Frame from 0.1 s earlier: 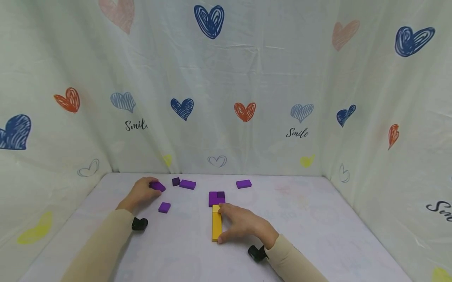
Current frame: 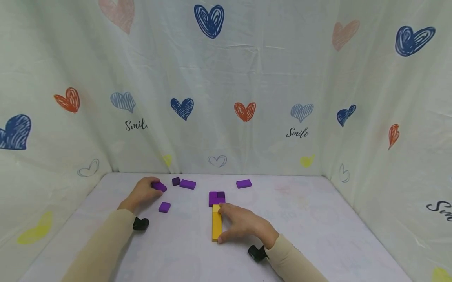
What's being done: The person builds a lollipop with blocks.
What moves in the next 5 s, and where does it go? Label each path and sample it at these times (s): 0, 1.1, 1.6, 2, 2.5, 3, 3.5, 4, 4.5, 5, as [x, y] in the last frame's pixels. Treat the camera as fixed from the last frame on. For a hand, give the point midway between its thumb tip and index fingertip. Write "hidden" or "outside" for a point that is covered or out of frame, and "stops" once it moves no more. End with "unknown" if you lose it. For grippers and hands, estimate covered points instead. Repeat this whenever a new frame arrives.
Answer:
purple rectangular block: [159, 186] [188, 194] [198, 197] [201, 196] [202, 194] [205, 193] stops
left hand: [156, 188] [184, 196] [196, 198] [198, 197] [199, 196] [202, 194] stops

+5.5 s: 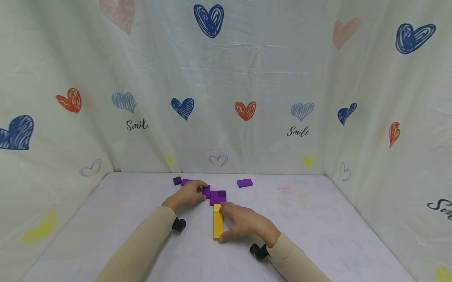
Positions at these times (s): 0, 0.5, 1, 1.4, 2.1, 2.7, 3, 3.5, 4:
right hand: [216, 227] [216, 225] [222, 210] [226, 201] [238, 185] [243, 185] [243, 187] [240, 191] [237, 191]

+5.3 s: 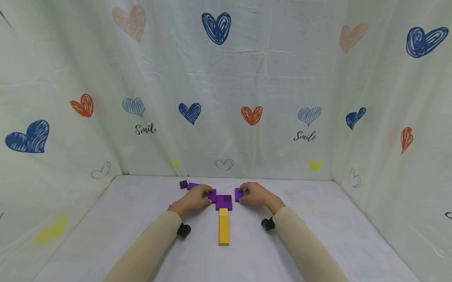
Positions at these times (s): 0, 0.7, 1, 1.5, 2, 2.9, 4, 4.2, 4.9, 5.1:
left hand: [210, 198] [210, 198] [210, 198] [210, 198] [210, 197] [204, 198] [171, 212] stops

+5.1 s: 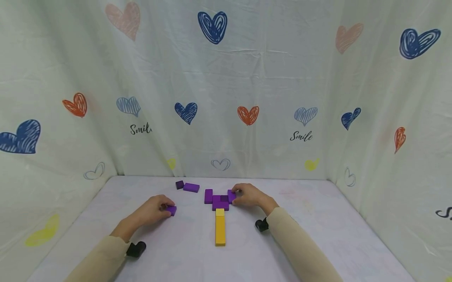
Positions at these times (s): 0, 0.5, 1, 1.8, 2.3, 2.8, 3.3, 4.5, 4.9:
small purple square block: [172, 210] [185, 206] [202, 196] [218, 189] [221, 190] [224, 190] stops
left hand: [168, 213] [181, 208] [200, 198] [218, 190] [220, 191] [223, 191] [224, 192] [219, 191] [211, 191]

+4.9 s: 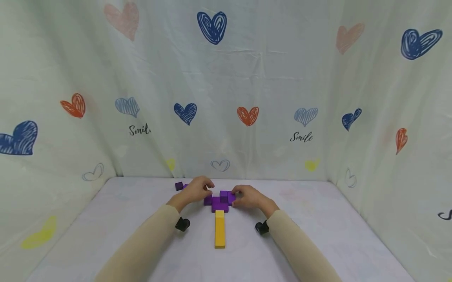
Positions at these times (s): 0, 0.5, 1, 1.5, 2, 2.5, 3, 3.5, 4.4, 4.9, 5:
dark purple cube: [179, 186] [179, 186] [179, 186] [179, 185] [179, 185] [179, 185] [178, 186] [180, 183] [209, 187] [216, 188] [216, 189]
left hand: [210, 192] [198, 192] [181, 188] [175, 188] [176, 187] [175, 187] [174, 188] [176, 185] [206, 189] [213, 190] [214, 191]

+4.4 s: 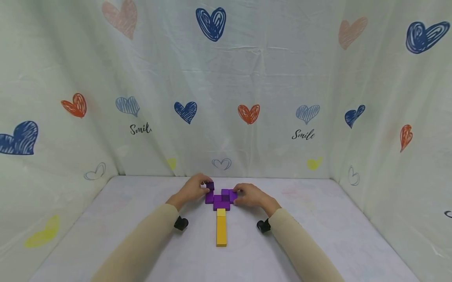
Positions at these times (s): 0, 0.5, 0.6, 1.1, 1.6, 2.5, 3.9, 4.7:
dark purple cube: [210, 186] [217, 187] [217, 187] [217, 189] stops
left hand: [208, 187] [215, 189] [215, 189] [215, 191] [216, 193] [216, 193] [189, 188] [187, 188]

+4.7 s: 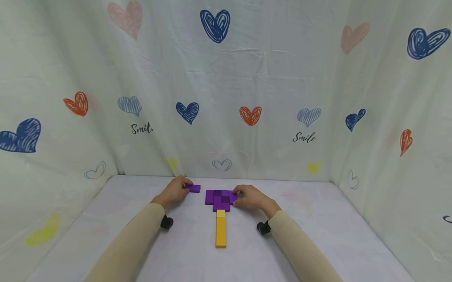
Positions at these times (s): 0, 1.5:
purple rectangular block: [193, 188] [210, 185]
left hand: [187, 189] [204, 185]

